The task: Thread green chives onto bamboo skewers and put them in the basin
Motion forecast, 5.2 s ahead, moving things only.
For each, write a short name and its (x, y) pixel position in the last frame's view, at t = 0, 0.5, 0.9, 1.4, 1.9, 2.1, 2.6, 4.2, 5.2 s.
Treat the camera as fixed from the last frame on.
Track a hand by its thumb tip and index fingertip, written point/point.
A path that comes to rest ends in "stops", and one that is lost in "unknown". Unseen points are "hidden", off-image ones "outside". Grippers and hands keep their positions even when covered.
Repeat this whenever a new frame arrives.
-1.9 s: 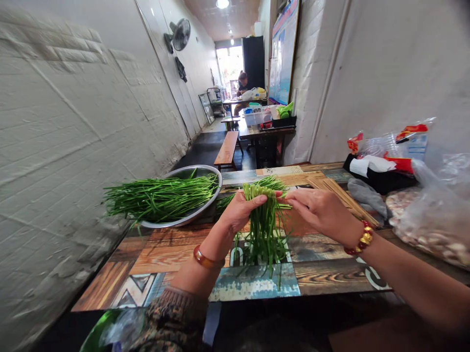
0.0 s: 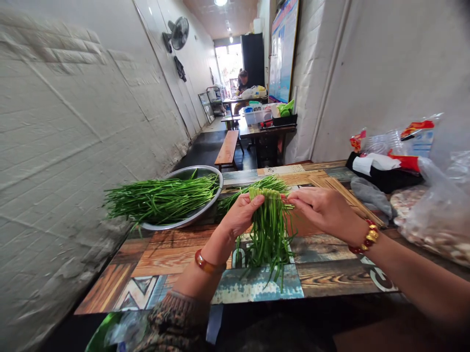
bamboo skewer threaded with green chives: (269, 223) (271, 222) (273, 197) (280, 187) (264, 215) (261, 193) (213, 232) (198, 247) (198, 247)
large bunch of loose green chives: (162, 198) (162, 198) (162, 198) (162, 198) (162, 198) (162, 198) (162, 198) (169, 200) (172, 206)
left hand: (266, 199)/(277, 197) (275, 204)/(279, 197) (270, 209)/(271, 205) (230, 190)/(230, 176) (264, 235)/(280, 221) (245, 242)/(253, 228) (191, 262)/(201, 248) (186, 211)/(190, 188) unknown
right hand: (291, 201)/(289, 209) (290, 197)/(289, 206) (296, 172)/(293, 179) (305, 164)/(302, 172) (291, 178)/(289, 179) (296, 171)/(295, 172) (246, 230)/(249, 229) (201, 195)/(199, 196) (181, 223)/(195, 220)

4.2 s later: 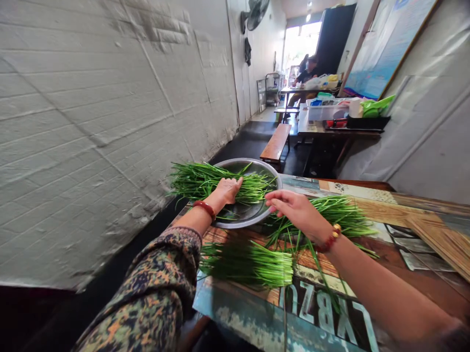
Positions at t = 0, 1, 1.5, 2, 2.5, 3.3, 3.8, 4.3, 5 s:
large bunch of loose green chives: (220, 185) (224, 194) (226, 187) (230, 177) (304, 171) (335, 203) (330, 213) stops
right hand: (271, 202)/(265, 201) (232, 219)/(243, 217) (233, 216)/(241, 204) (234, 203)/(244, 192) (317, 207)/(311, 202) (355, 234)/(382, 202) (344, 242)/(354, 216) (341, 242)/(354, 216) (345, 238)/(355, 214)

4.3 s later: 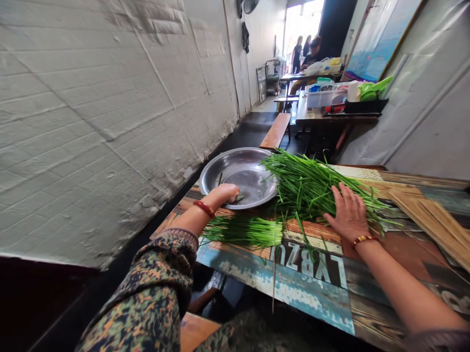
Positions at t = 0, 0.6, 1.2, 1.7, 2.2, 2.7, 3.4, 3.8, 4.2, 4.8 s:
bamboo skewer threaded with green chives: (245, 231) (245, 231) (245, 231) (243, 231) (232, 239) (228, 204) (211, 205) (244, 191) (256, 208) (254, 202)
left hand: (235, 199)/(236, 200) (341, 172)/(345, 170) (242, 177)/(243, 177) (260, 246)/(266, 234) (261, 243)/(261, 228) (228, 184)/(228, 177) (212, 154)/(224, 156) (229, 166)/(241, 160) (235, 168)/(249, 166) (251, 179)/(261, 174)
right hand: (324, 212)/(334, 188) (327, 208)/(335, 186) (337, 212)/(339, 199) (293, 251)/(288, 248) (283, 271)/(278, 264) (278, 219)/(271, 222) (284, 181)/(276, 189) (274, 165)/(269, 165) (277, 160)/(273, 164) (280, 162)/(276, 166)

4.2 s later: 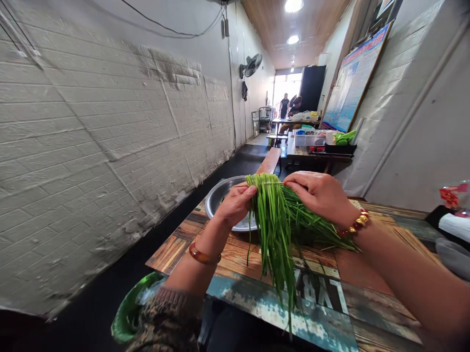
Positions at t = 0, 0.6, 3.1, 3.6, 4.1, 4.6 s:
bamboo skewer threaded with green chives: (273, 220) (270, 216) (199, 176) (212, 211) (218, 211) (218, 211)
round metal basin: (236, 203) (236, 203) hidden hidden (221, 214) (218, 209)
left hand: (257, 189)/(265, 188) (268, 198)/(273, 195) unknown
right hand: (288, 184)/(283, 188) (289, 186)/(285, 189) (208, 176)/(206, 172) (231, 208)/(229, 205) (244, 210)/(243, 211) (286, 196)/(283, 196)

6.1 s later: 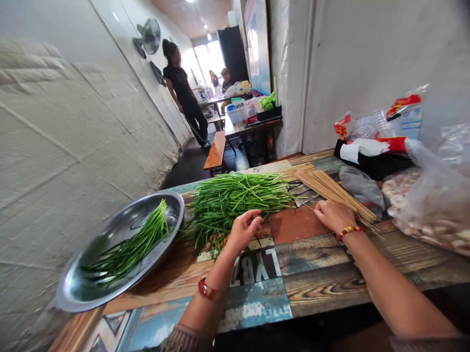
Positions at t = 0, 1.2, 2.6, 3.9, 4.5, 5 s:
thin bamboo skewer: hidden (274, 303) (313, 236) (295, 210) (267, 209) (274, 231)
left hand: (261, 218)/(263, 212) (253, 226)/(254, 228) (245, 232)/(244, 231) (252, 212)/(252, 214) (254, 215)/(255, 218) (261, 215)/(260, 210)
right hand: (317, 209)/(318, 213) (257, 270)/(261, 262) (300, 194)/(298, 191) (286, 196)/(284, 195) (267, 215)/(263, 213) (262, 216)/(263, 215)

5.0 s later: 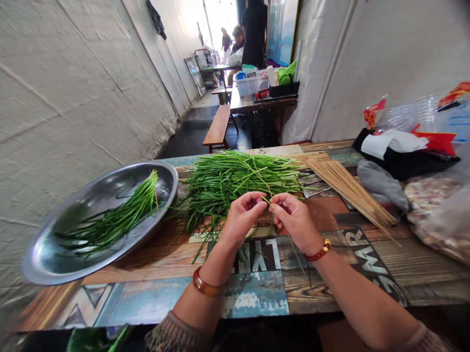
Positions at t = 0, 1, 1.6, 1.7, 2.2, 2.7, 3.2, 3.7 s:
thin bamboo skewer: (282, 223) (285, 224) (268, 212) stops
single green chive stalk: (264, 199) (260, 200) stops
left hand: (268, 204)/(267, 197) (264, 201)/(260, 204) (257, 198)/(254, 200) (257, 198)/(254, 200) (258, 200)/(256, 201) stops
right hand: (270, 205)/(270, 204) (272, 202)/(271, 197) (269, 214)/(258, 204) stops

